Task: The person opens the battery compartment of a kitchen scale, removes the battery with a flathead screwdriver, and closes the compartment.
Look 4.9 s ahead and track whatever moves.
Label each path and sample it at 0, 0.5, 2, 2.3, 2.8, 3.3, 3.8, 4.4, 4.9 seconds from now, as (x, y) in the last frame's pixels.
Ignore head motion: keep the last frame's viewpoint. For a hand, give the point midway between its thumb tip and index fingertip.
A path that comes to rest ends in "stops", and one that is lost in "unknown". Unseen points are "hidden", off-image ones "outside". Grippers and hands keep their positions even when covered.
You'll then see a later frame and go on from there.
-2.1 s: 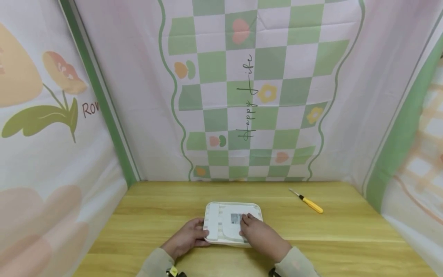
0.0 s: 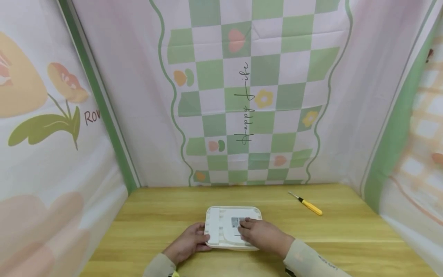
small white battery cover: (239, 232) (239, 232) (239, 231) (238, 230) (240, 226) (243, 224) (244, 222) stops
right hand: (249, 233) (249, 233) (250, 234) (251, 233) (250, 229) (251, 224) (252, 219) (253, 216) (255, 214)

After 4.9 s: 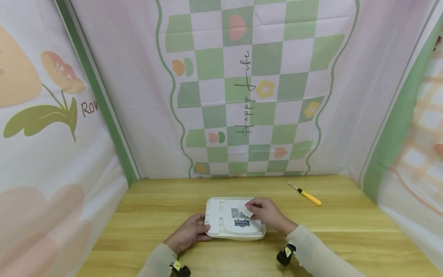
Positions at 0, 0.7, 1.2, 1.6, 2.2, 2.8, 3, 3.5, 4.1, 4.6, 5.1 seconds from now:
small white battery cover: (246, 212) (249, 210) (251, 209) (253, 208) (257, 205) (261, 204) (262, 204) (269, 203) (273, 202) stops
right hand: (255, 206) (258, 204) (260, 202) (262, 201) (267, 199) (271, 199) (272, 199) (279, 198) (283, 198) stops

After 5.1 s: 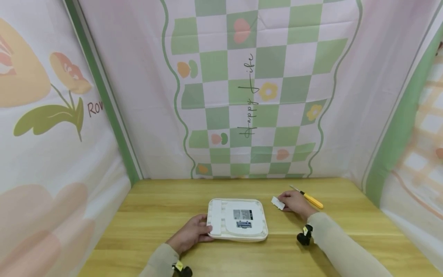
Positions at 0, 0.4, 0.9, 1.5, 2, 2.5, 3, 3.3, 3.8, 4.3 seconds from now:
right hand: (288, 199) (287, 199) (287, 200) (287, 201) (287, 203) (287, 203) (297, 197) (307, 195) (316, 196) (318, 199)

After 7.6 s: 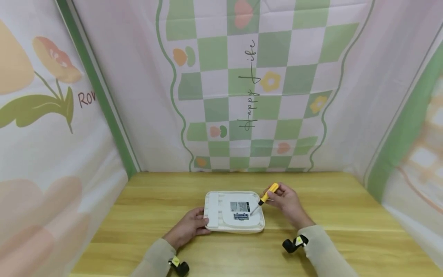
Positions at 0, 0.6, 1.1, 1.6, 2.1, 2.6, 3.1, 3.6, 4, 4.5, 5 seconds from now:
yellow-handled flathead screwdriver: (267, 195) (265, 197) (263, 198) (263, 198) (263, 198) (262, 198) (267, 201) stops
right hand: (277, 191) (274, 194) (272, 195) (272, 195) (272, 195) (271, 196) (277, 198) stops

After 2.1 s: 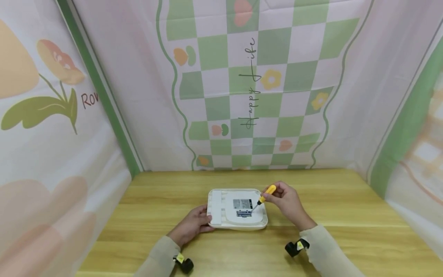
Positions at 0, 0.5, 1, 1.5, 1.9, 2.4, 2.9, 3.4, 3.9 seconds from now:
yellow-handled flathead screwdriver: (265, 195) (264, 196) (270, 199) (273, 202) stops
right hand: (274, 193) (273, 194) (279, 195) (285, 196) stops

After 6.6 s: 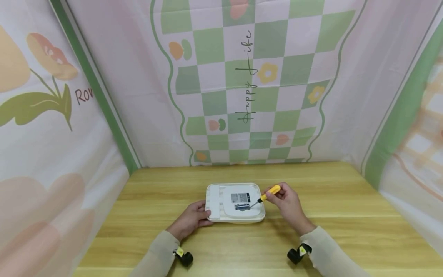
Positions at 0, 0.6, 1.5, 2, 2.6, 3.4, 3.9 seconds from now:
right hand: (277, 191) (276, 194) (285, 195) (282, 196) (282, 196) (282, 192) (270, 194)

